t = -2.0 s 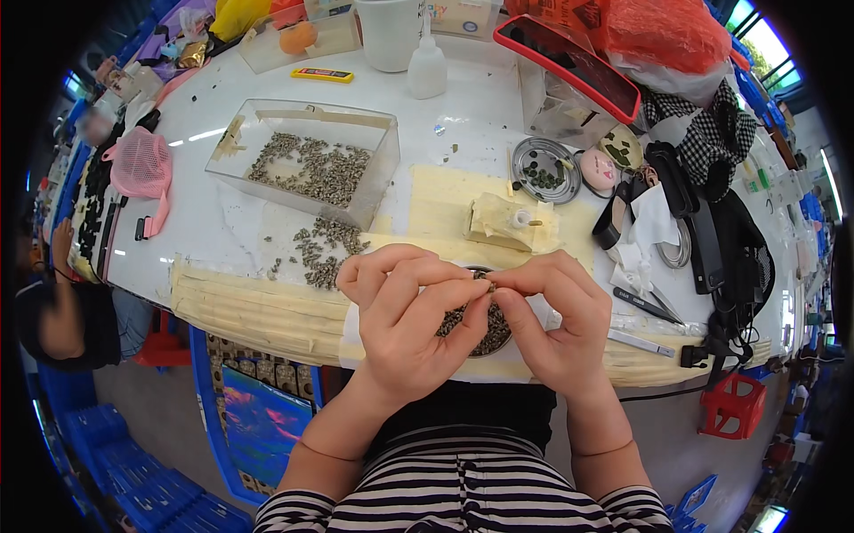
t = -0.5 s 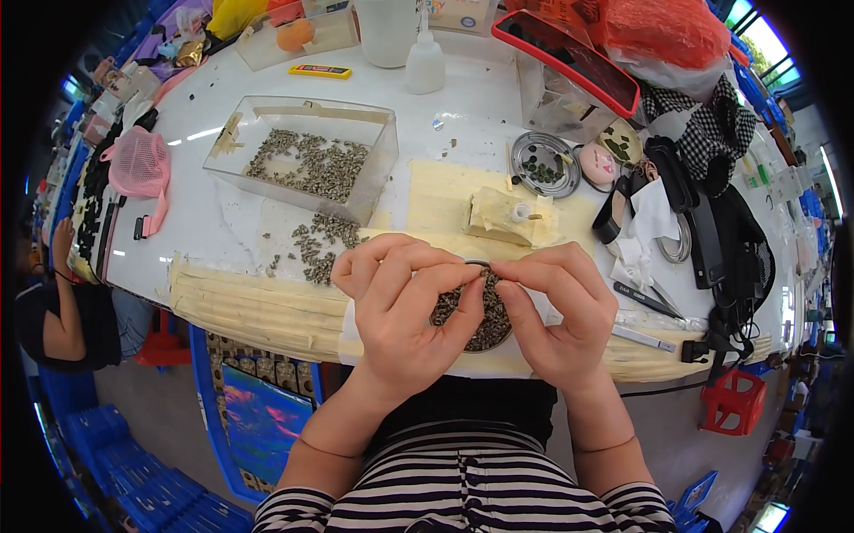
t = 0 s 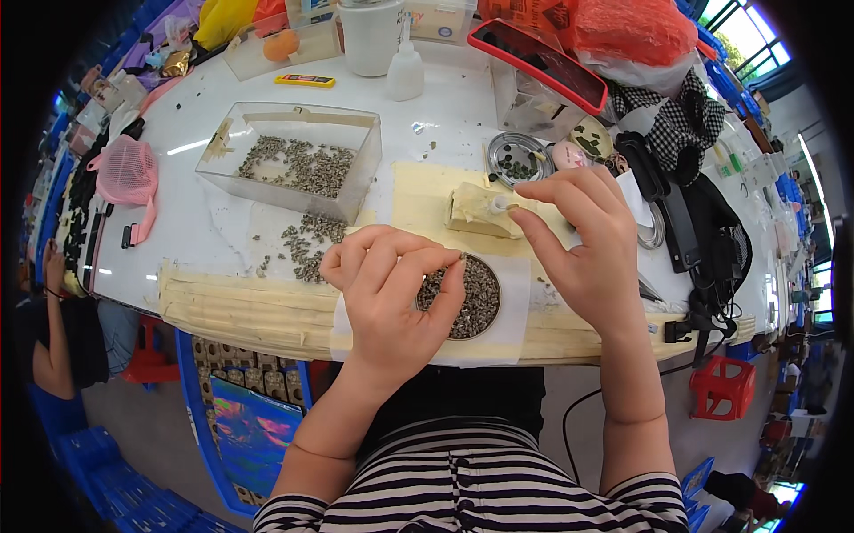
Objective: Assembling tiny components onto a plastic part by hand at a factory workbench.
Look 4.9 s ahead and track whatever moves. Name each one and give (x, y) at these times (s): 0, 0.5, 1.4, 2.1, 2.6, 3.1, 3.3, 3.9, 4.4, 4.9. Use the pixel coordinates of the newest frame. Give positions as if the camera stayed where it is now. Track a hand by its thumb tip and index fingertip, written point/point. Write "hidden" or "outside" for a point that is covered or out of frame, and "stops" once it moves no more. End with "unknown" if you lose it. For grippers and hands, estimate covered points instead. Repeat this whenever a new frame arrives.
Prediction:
tiny grey-brown plastic part: (463, 257) (468, 260) hidden (473, 265) (470, 266) (469, 268) (470, 270) (462, 266) (469, 275) (467, 268)
glue applicator needle with tan handle: (512, 207) (537, 199) (519, 249) (519, 247) (542, 192) (515, 202) stops
right hand: (525, 210)/(531, 195) (539, 207)/(547, 200) (512, 244)/(527, 239) (514, 240)/(528, 237) (538, 190)/(552, 192) (472, 271)/(480, 264) (475, 271)/(475, 266) (470, 271)/(482, 261) (474, 269)/(475, 276) (470, 272)/(479, 268)

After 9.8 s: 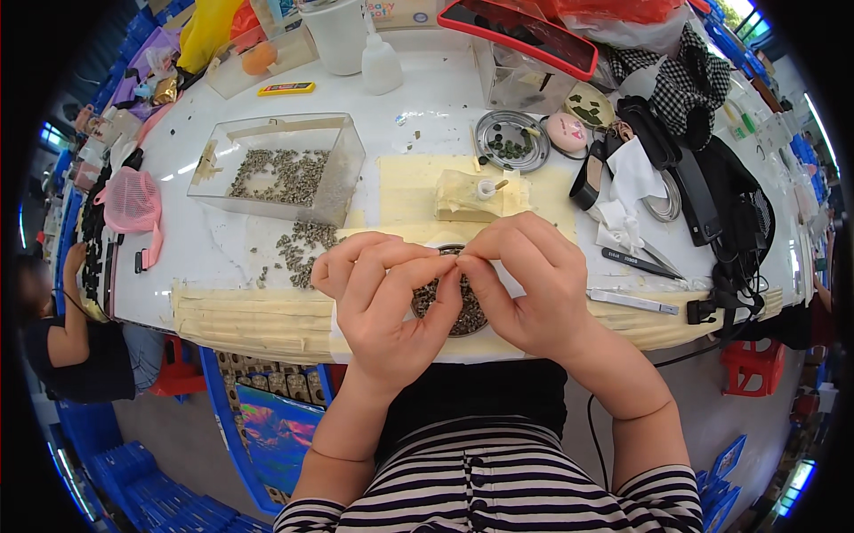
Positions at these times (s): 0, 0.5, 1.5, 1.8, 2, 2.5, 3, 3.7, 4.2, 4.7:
right hand: (463, 260)/(479, 256) (460, 262)/(478, 261) (457, 270)/(471, 264) (463, 262)/(474, 258) (464, 265)/(474, 260) (464, 262)/(470, 263) (466, 260)/(477, 254) (483, 284)/(466, 254) (483, 290)/(468, 256) (481, 290)/(467, 256)

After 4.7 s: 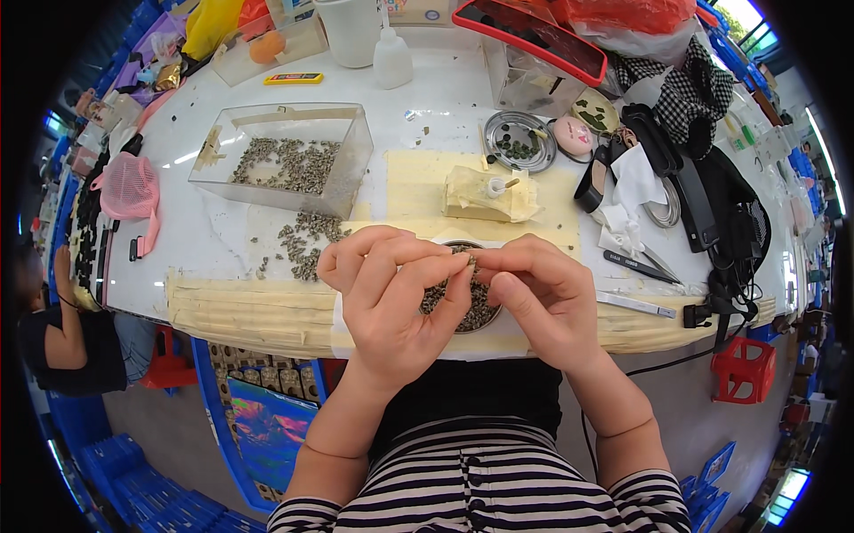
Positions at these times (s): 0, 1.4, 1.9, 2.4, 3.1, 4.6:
glue applicator needle with tan handle: (511, 183) (529, 239) (526, 238) (528, 234) (509, 186) (509, 186)
right hand: (487, 288)/(474, 253) (524, 231)/(533, 227) (515, 233)/(531, 230) (522, 229)/(534, 224) (515, 218)/(522, 200) (477, 279)/(477, 247)

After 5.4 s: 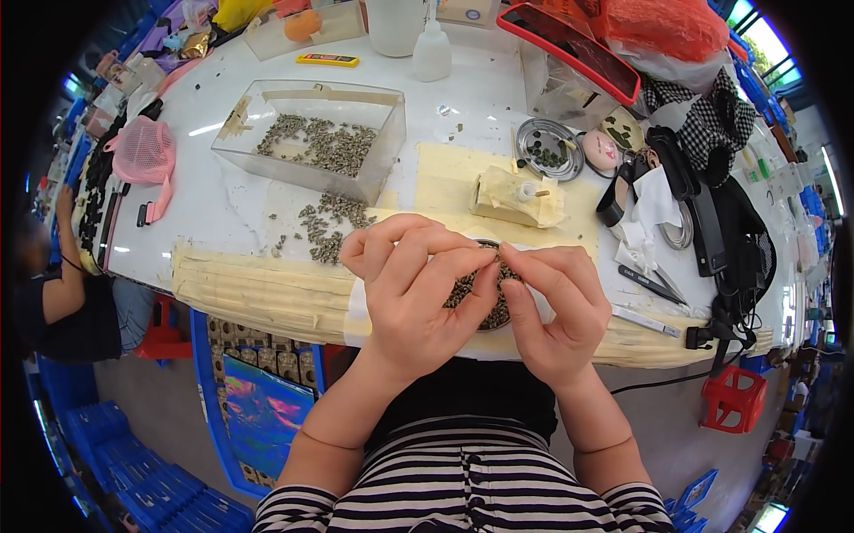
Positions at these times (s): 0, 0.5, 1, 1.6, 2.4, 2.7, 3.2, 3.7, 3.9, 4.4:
tiny grey-brown plastic part: (498, 259) (516, 269) (509, 265) (508, 269) (505, 270) (503, 270) (520, 279) (511, 274) (513, 273) (517, 278)
left hand: (487, 270)/(486, 257) (499, 278)/(502, 268) (494, 273)/(498, 263) (494, 276)/(498, 265) (493, 279)/(497, 265) (493, 279)/(496, 266) (500, 287)/(505, 279) stops
right hand: (496, 283)/(503, 249) (517, 266)/(516, 266) (517, 270)/(520, 265) (503, 275)/(507, 264) (506, 281)/(515, 272) (506, 278)/(515, 265) (516, 268)/(513, 273) (516, 278)/(525, 276) (512, 271)/(520, 270) (516, 267)/(510, 271)

